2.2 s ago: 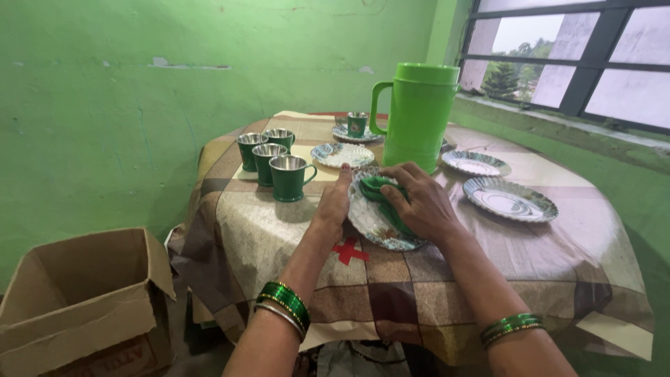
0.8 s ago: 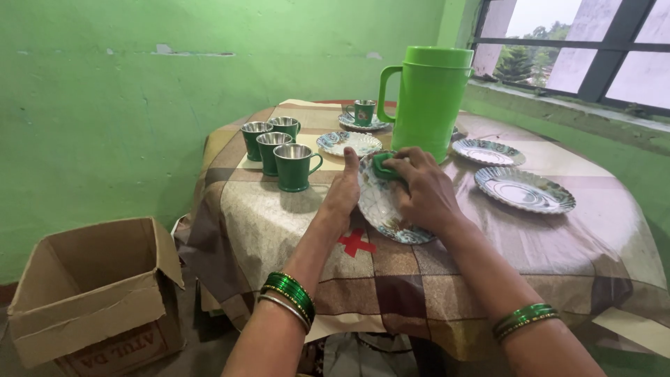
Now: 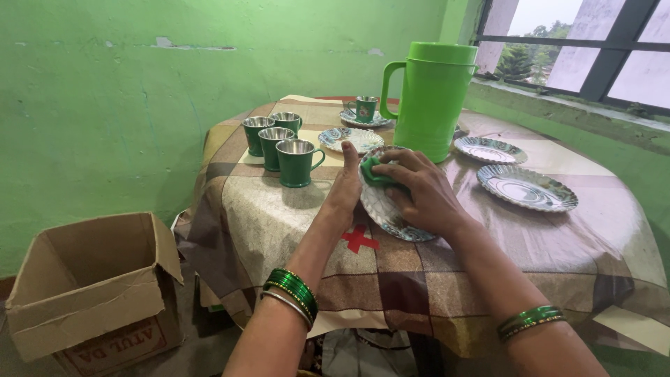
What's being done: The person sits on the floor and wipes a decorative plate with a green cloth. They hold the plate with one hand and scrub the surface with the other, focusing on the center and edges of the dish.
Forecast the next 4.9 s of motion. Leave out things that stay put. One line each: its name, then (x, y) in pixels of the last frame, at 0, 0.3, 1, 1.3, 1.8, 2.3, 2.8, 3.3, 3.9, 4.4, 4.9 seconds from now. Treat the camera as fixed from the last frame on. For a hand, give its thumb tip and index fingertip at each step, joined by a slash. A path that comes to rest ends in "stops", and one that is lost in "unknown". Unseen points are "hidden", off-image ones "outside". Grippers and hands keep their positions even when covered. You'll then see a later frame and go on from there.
green cloth: (375, 171) (374, 177) (375, 168) (386, 163) (407, 191) (382, 179) (382, 170) (399, 224) (389, 181) (405, 167) (435, 214)
left hand: (342, 145)/(383, 160) (343, 145)/(380, 163) (347, 145)/(381, 163) (355, 148)/(384, 172) (361, 146)/(368, 167) (351, 146)/(359, 165) (355, 148)/(382, 172) (373, 156)/(382, 165) (367, 149)/(375, 170) (369, 155)/(378, 167) (370, 154)/(376, 167)
right hand: (388, 193)/(374, 172) (389, 191)/(375, 180) (392, 186)/(375, 162) (405, 180)/(390, 160) (424, 192)/(415, 193) (404, 192)/(389, 184) (398, 189)/(382, 170) (418, 215)/(404, 227) (405, 187)/(388, 183) (417, 193)/(408, 168) (449, 212)/(439, 216)

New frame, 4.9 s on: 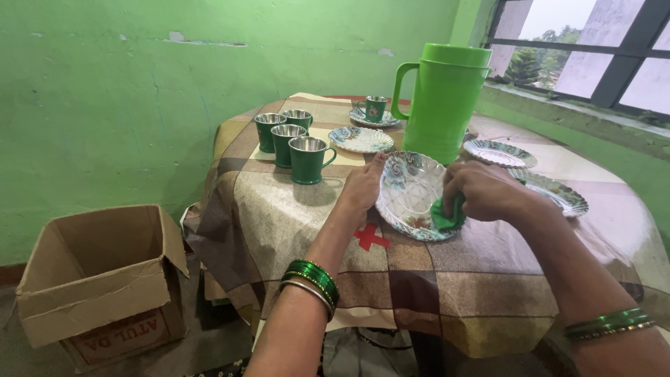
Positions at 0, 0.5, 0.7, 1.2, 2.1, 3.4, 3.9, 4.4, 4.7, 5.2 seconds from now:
floral scalloped plate: (419, 196) (418, 196) (413, 197) (411, 198) (408, 196) (405, 197) (414, 199) (410, 202) (414, 200) (416, 203)
green cloth: (446, 215) (392, 197) (393, 170) (394, 169) (397, 175) (395, 176) (406, 168) (390, 177) (394, 179) (395, 180)
left hand: (382, 153)/(387, 167) (368, 144)/(373, 168) (372, 145)/(388, 175) (375, 147)/(391, 175) (378, 146)/(391, 157) (377, 149)/(383, 154) (379, 150)/(386, 155) (366, 144)/(388, 155) (372, 145)/(391, 158) (374, 147)/(392, 159)
right hand: (460, 213)/(450, 217) (414, 194)/(390, 199) (413, 187)/(393, 168) (404, 192)/(399, 167) (402, 194)/(405, 173) (405, 196)/(397, 179) (416, 189)/(411, 170) (405, 195)/(388, 175) (402, 202)/(389, 183) (409, 197)/(391, 182)

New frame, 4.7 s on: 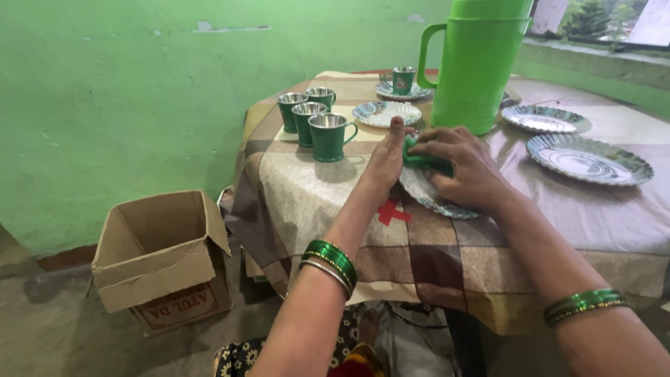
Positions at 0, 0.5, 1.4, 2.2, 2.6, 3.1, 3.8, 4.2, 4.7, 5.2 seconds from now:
green cloth: (418, 154) (419, 155) (420, 165) (465, 200) (419, 167) (453, 156) (429, 154) (428, 147) (436, 164) (422, 160)
left hand: (394, 119)/(417, 133) (396, 121)/(418, 134) (393, 120)/(415, 132) (409, 146)/(414, 135) (408, 129)/(415, 135) (414, 149)/(414, 137) (405, 130)/(416, 139) (402, 127)/(414, 139) (411, 126)/(419, 139) (426, 154)/(416, 140)
right hand: (426, 177)/(413, 158) (434, 172)/(415, 157) (432, 178)/(414, 171) (491, 193)/(474, 200) (439, 180)/(417, 167) (477, 168)/(456, 159) (446, 168)/(435, 161) (441, 165)/(430, 150) (457, 170)/(441, 168) (421, 125)/(432, 85)

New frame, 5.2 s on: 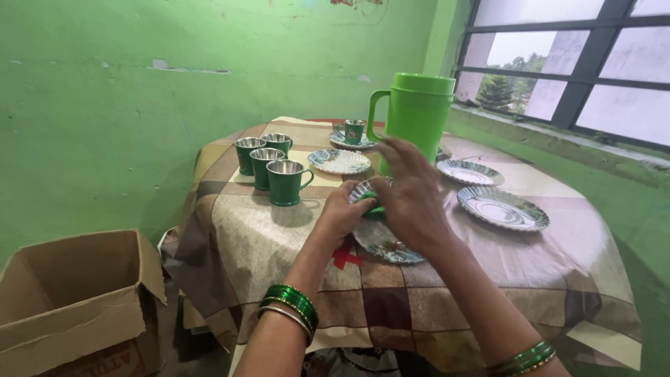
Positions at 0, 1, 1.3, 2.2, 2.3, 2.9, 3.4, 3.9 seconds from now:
green cloth: (372, 203) (382, 209) (384, 205) (386, 206) (391, 206) (381, 212) (379, 205) (381, 212)
right hand: (371, 177)/(380, 142) (375, 218)/(376, 188) (376, 217)/(377, 187) (384, 212)/(381, 195) (382, 207)/(388, 172) (380, 211)/(397, 152) (393, 190)/(392, 162) (376, 221)/(376, 195)

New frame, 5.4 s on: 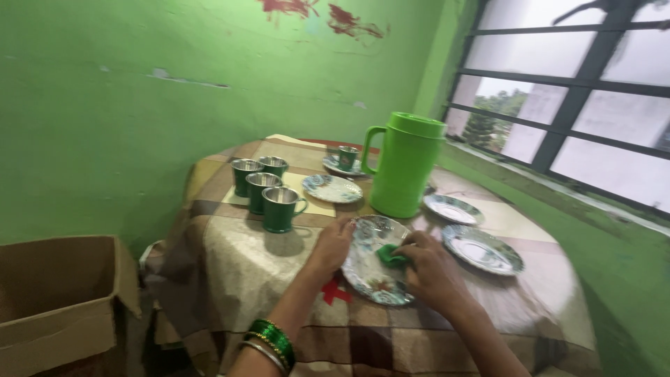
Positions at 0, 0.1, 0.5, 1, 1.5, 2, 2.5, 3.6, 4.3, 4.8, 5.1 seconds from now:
green cloth: (390, 256) (389, 244) (354, 246) (387, 252) (379, 234) (401, 278) (381, 248) (391, 246) (383, 287) (370, 229) (358, 224)
right hand: (407, 267)/(394, 259) (405, 257)/(393, 247) (358, 257)/(350, 255) (398, 267)/(392, 257) (388, 243)/(381, 235) (409, 298)/(404, 279) (393, 266)/(389, 252) (399, 266)/(394, 250) (401, 297)/(379, 291) (377, 251)/(370, 221) (371, 245)/(363, 217)

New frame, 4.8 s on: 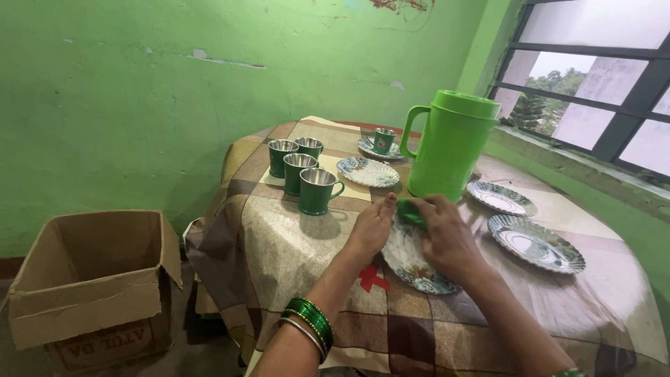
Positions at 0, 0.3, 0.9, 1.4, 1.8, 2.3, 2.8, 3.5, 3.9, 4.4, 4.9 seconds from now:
green cloth: (409, 213) (397, 207) (438, 255) (417, 208) (398, 220) (399, 256) (441, 250) (391, 239) (433, 268) (428, 267) (393, 218)
left hand: (393, 194)/(396, 205) (397, 204)/(397, 207) (393, 203)/(394, 202) (379, 187)/(393, 202) (370, 186)/(403, 208) (385, 205)/(401, 208) (391, 206)/(397, 205) (381, 193)/(396, 210) (391, 210)/(391, 202) (389, 209)/(390, 203) (383, 191)/(396, 214)
right hand: (416, 236)/(409, 204) (410, 230)/(402, 200) (439, 267)/(444, 261) (421, 213)/(425, 201) (403, 219)/(399, 209) (396, 270)/(396, 267) (444, 266)/(444, 256) (398, 253)/(389, 248) (441, 279)/(435, 273) (435, 283)/(426, 274) (396, 226)/(395, 228)

